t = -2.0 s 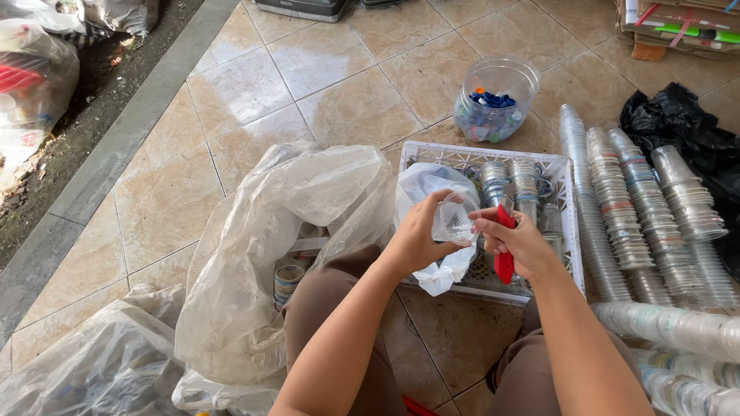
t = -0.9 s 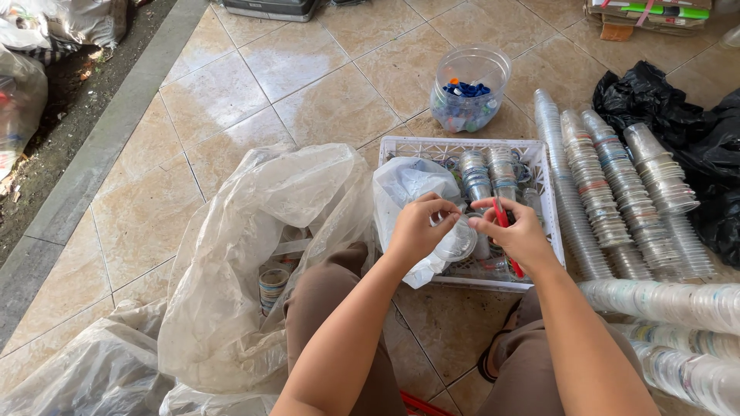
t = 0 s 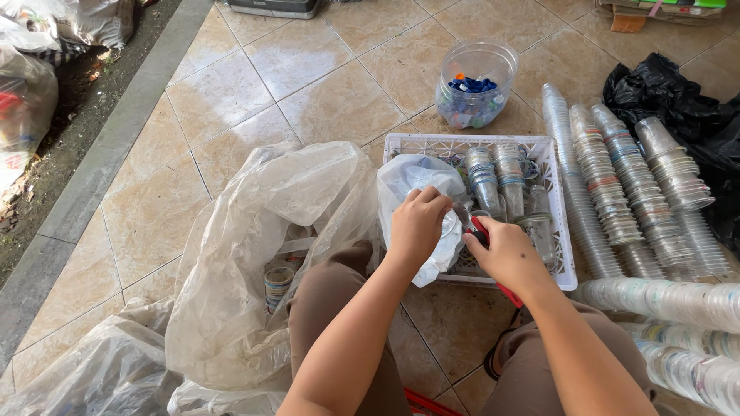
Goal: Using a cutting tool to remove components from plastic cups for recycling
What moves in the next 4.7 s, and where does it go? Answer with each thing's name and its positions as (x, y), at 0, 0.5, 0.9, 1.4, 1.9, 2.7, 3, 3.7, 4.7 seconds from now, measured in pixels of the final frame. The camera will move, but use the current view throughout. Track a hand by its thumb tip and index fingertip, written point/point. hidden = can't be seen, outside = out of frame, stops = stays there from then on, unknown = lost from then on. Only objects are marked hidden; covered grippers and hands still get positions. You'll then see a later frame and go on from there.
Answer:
clear plastic cup: (449, 225) (450, 225) (453, 227) (460, 223) (471, 245) (468, 244) (470, 245) (483, 225) (473, 225)
red utility knife: (489, 250) (484, 253) (483, 253) (507, 236) (510, 238) (496, 229) (496, 231) (513, 229) (539, 236)
left hand: (445, 204)/(447, 210) (447, 205)/(446, 206) (448, 207)/(449, 208) (443, 200)/(445, 201) (465, 217)/(465, 219) (456, 215)/(460, 221) (458, 216)/(462, 221) (492, 268)/(478, 188) (463, 239)/(485, 202)
right hand: (471, 234)/(481, 221) (466, 230)/(474, 221) (468, 229)/(468, 225) (481, 214)/(485, 207) (479, 221)/(478, 217) (470, 216)/(467, 215) (467, 220)/(466, 220) (493, 199)/(492, 198) (513, 222)/(528, 239)

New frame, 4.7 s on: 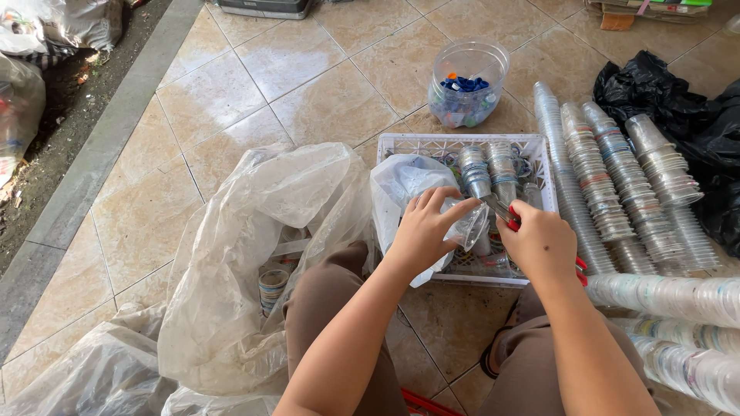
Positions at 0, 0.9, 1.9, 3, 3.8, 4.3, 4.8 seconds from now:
clear plastic cup: (465, 223) (464, 221) (448, 198) (420, 192) (413, 191) stops
red utility knife: (530, 233) (528, 238) (514, 231) (487, 253) (479, 257) stops
left hand: (455, 238)/(475, 201) (455, 241)/(463, 184) (446, 196)/(439, 163) (421, 170)/(413, 172) (421, 168)/(399, 165) (424, 166)/(398, 165) (421, 166)/(393, 167)
right hand: (504, 219)/(519, 237) (504, 224)/(514, 240) (489, 218)/(501, 233) (474, 218)/(471, 212) (465, 223)/(462, 216) stops

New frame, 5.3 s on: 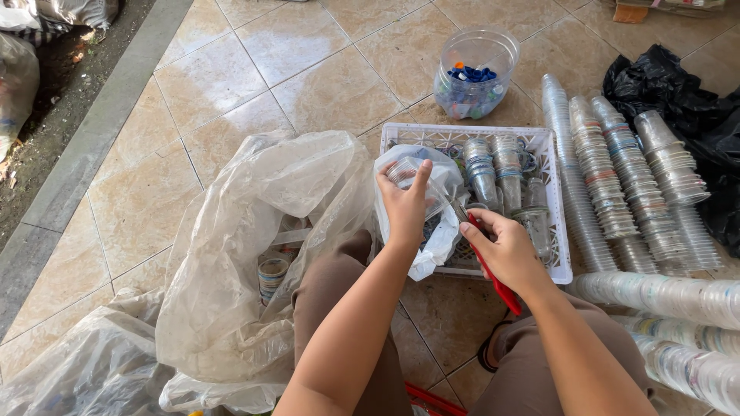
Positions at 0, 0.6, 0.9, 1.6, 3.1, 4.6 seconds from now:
left hand: (427, 159)/(395, 164) (417, 168)/(395, 165) (432, 161)/(409, 161) (419, 155)/(392, 165) (426, 158)/(407, 161) (429, 160)/(417, 167)

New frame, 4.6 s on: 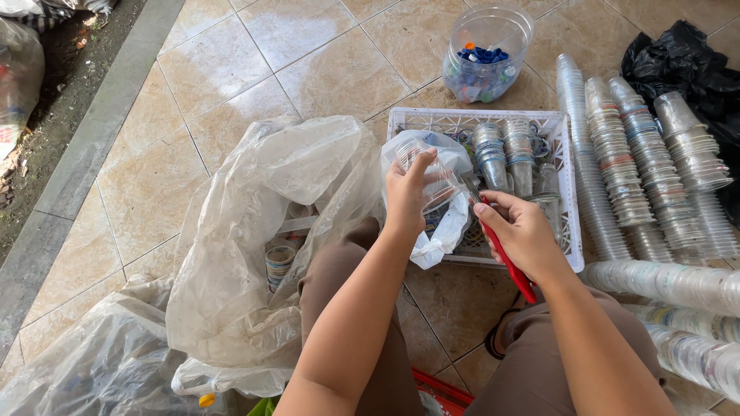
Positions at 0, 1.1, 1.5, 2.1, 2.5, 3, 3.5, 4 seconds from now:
left hand: (433, 147)/(421, 154) (437, 144)/(411, 148) (438, 146)/(405, 146) (430, 143)/(399, 147) (410, 147)/(409, 153) (425, 144)/(409, 143) (431, 143)/(424, 146) (423, 144)/(424, 149)

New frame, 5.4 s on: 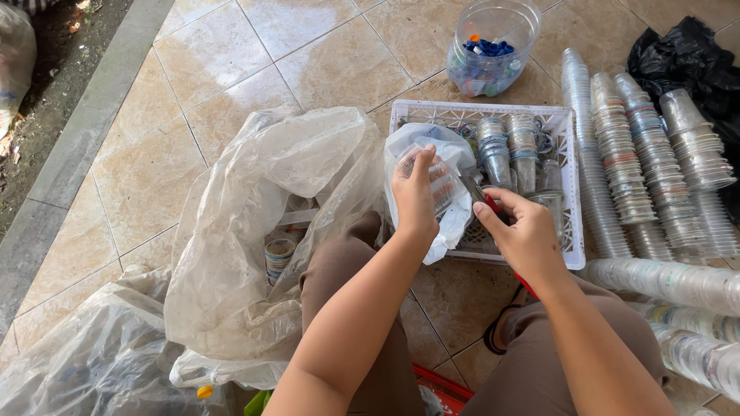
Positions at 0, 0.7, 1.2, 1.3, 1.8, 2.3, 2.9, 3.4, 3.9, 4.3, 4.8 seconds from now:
left hand: (434, 143)/(424, 149) (425, 142)/(423, 153) (432, 143)/(426, 155) (434, 142)/(424, 151) (433, 147)/(426, 160) (425, 146)/(416, 159) (419, 155)/(434, 159) (431, 140)/(418, 151) (422, 139)/(400, 157) stops

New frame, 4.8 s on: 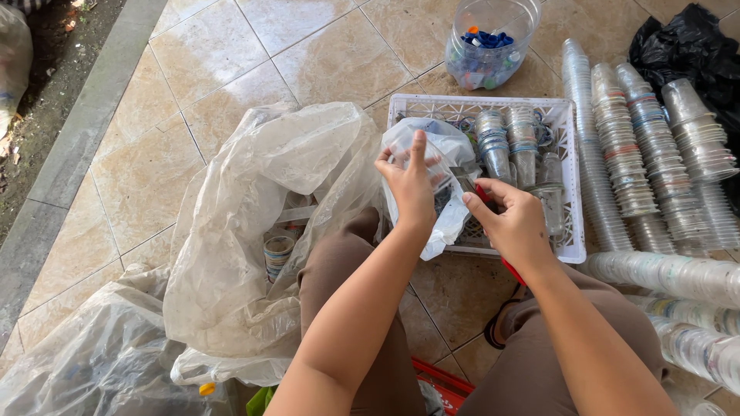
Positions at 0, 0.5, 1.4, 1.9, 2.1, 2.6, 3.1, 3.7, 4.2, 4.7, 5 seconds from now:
clear plastic cup: (420, 168) (420, 168) (427, 164) (426, 167) (425, 167) (423, 168) (423, 169) (435, 176) (450, 189) (437, 173) (427, 178)
red utility knife: (494, 225) (494, 220) (504, 231) (504, 226) (505, 226) (504, 225) (501, 228) (517, 221) (508, 209) (523, 214) (493, 226)
left hand: (418, 132)/(395, 147) (419, 132)/(397, 147) (433, 131)/(411, 142) (433, 138)/(410, 149) (434, 133)/(410, 143) (426, 135)/(401, 149) (430, 141)/(405, 152) (423, 133)/(430, 156) (450, 153)/(448, 169) (421, 138)/(429, 140) (393, 141)/(427, 152)
right hand: (472, 193)/(475, 186) (467, 193)/(476, 183) (484, 198)/(483, 191) (483, 195)/(484, 188) (482, 197)/(484, 189) (484, 197)/(486, 189) (480, 199)/(481, 191) (482, 193)/(485, 177) (474, 194)/(474, 190) (491, 177)/(496, 184) (459, 188)/(459, 186)

